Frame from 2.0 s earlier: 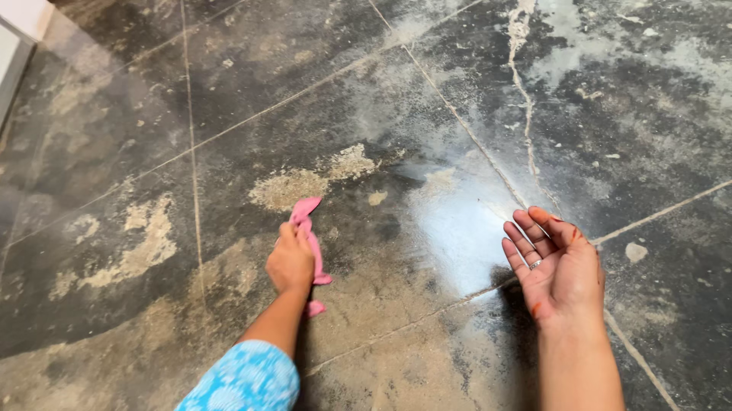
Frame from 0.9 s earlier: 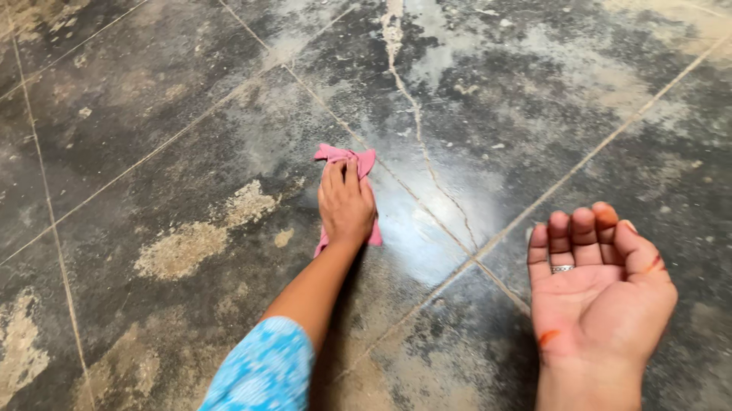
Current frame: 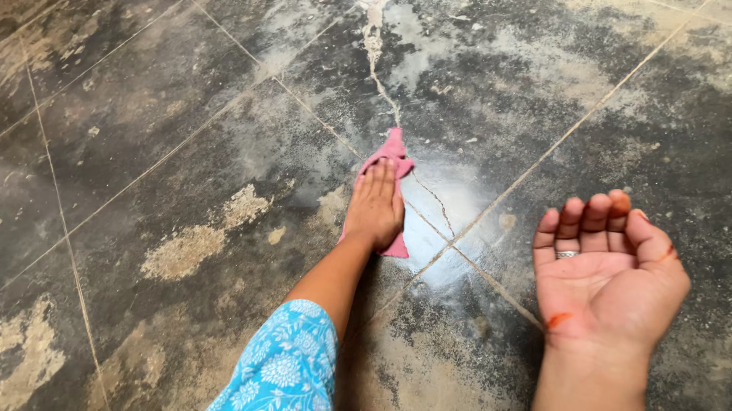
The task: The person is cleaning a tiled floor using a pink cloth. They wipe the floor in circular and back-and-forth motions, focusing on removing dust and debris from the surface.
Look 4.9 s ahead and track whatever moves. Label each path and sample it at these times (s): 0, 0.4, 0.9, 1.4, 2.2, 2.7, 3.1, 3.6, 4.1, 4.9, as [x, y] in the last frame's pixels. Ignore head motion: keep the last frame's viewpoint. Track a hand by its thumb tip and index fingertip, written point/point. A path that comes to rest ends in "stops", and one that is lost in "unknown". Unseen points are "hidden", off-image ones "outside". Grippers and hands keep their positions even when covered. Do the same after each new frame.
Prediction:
pink cloth: [387, 183] [414, 233] [325, 307] outside [380, 302] [454, 247] [346, 362] outside [404, 291] [382, 399]
left hand: [400, 193]/[392, 162] [441, 248]/[430, 212] [352, 327]/[337, 286] outside/[210, 398] [367, 329]/[356, 309] [446, 263]/[450, 241] [328, 386]/[343, 358] outside [397, 297]/[403, 268] [372, 386]/[394, 373]
right hand: [638, 213]/[619, 202] [509, 201]/[492, 194] [450, 248]/[428, 245] [481, 300]/[457, 288] [542, 254]/[524, 244] [525, 247]/[505, 237] [504, 264]/[483, 256] [505, 268]/[483, 260] [493, 243]/[473, 235] [534, 250]/[512, 241]

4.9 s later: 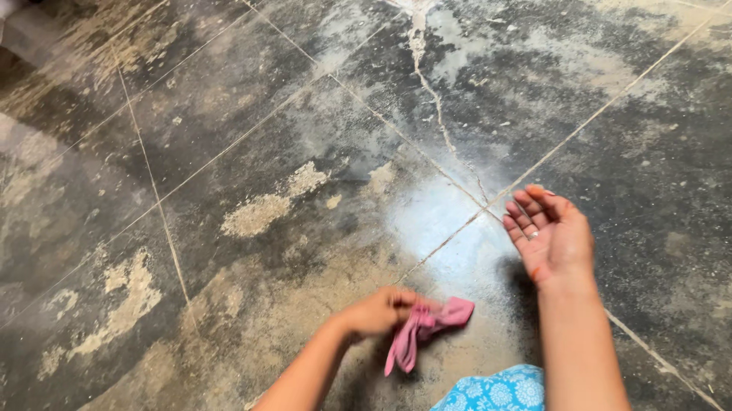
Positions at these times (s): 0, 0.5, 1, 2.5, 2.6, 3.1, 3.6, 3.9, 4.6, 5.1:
pink cloth: [423, 325] [463, 241] [459, 182] [537, 158] [518, 177] [407, 181] [467, 151] [480, 204] [525, 181] [381, 159]
left hand: [415, 315]/[433, 307] [483, 262]/[482, 248] [452, 203]/[462, 193] [529, 173]/[536, 165] [507, 191]/[516, 179] [414, 187]/[413, 188] [467, 140]/[464, 152] [481, 204]/[476, 207] [516, 208]/[519, 193] [409, 179]/[396, 172]
right hand: [549, 199]/[532, 193] [590, 195]/[576, 186] [594, 190]/[580, 181] [582, 184]/[565, 177] [591, 186]/[576, 178] [589, 186]/[574, 179] [592, 183]/[577, 176] [580, 183]/[565, 177] [571, 185]/[554, 181] [578, 182]/[562, 176]

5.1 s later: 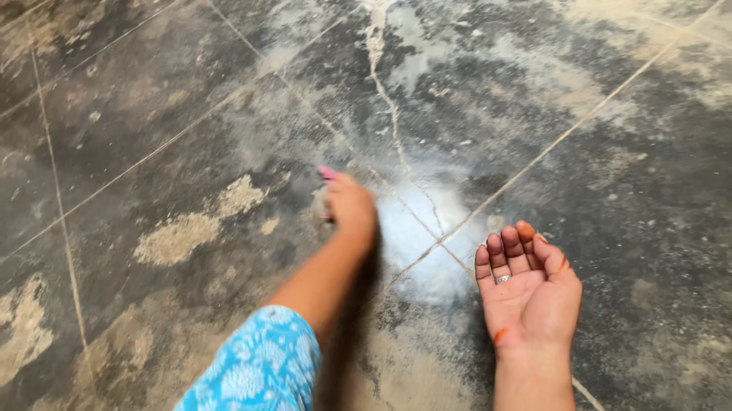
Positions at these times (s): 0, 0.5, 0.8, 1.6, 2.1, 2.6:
pink cloth: [329, 178] [356, 181] [306, 207] [271, 332] [299, 303] [299, 303]
left hand: [360, 202]/[346, 194] [356, 198]/[361, 192] [317, 234]/[302, 218] [280, 359]/[277, 333] [210, 353]/[192, 331] [134, 394]/[96, 381]
right hand: [540, 242]/[522, 231] [524, 248]/[509, 240] [501, 245]/[486, 238] [458, 255]/[440, 250] [461, 267]/[442, 259] [296, 355]/[305, 321]

